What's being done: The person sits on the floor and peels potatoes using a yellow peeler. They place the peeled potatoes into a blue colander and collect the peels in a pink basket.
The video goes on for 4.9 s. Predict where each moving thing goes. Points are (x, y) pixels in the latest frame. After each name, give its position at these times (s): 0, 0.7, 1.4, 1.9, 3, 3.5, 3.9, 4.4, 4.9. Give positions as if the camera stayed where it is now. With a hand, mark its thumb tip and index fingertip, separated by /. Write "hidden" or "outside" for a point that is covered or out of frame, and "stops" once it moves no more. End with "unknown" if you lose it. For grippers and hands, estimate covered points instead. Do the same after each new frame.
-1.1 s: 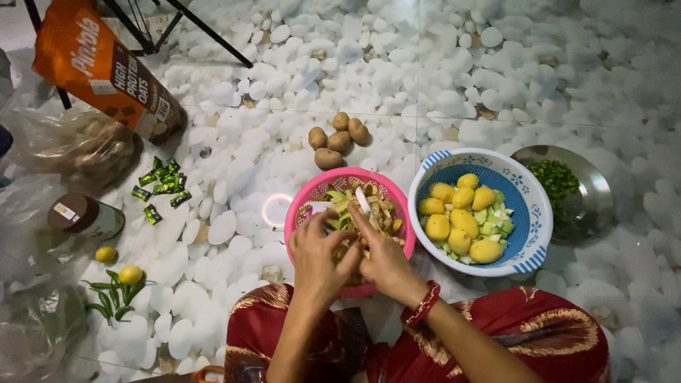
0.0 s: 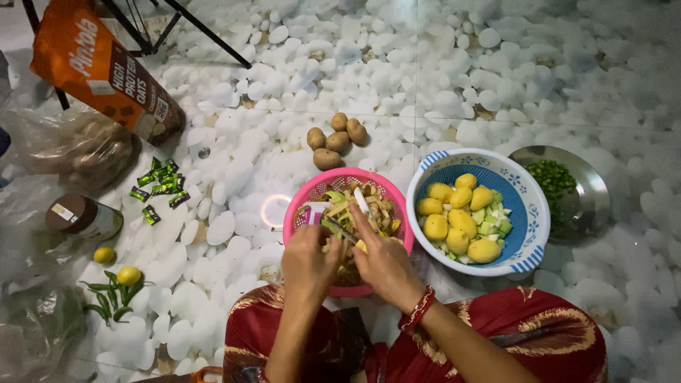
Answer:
brown unpeeled potato: (327, 159) (327, 159) (336, 159) (298, 161) (276, 266) (274, 265) (265, 271) (311, 273) (332, 277)
yellow-handled metal peeler: (347, 235) (365, 225) (387, 203) (364, 227) (376, 239) (358, 233) (372, 226) (386, 235) (386, 235)
left hand: (335, 237)/(327, 236) (337, 219)/(332, 202) (343, 164)/(326, 151) (287, 152)/(294, 151) (257, 250)/(279, 245) (262, 250)/(281, 247) (246, 248)/(275, 247) (300, 245)/(325, 239) (317, 246)/(339, 240)
right hand: (354, 250)/(356, 196) (356, 237)/(362, 205) (379, 214)/(378, 199) (362, 238)/(360, 216) (381, 261)/(391, 236) (368, 250)/(366, 226) (373, 241)/(380, 220) (321, 306)/(314, 249) (331, 304)/(325, 254)

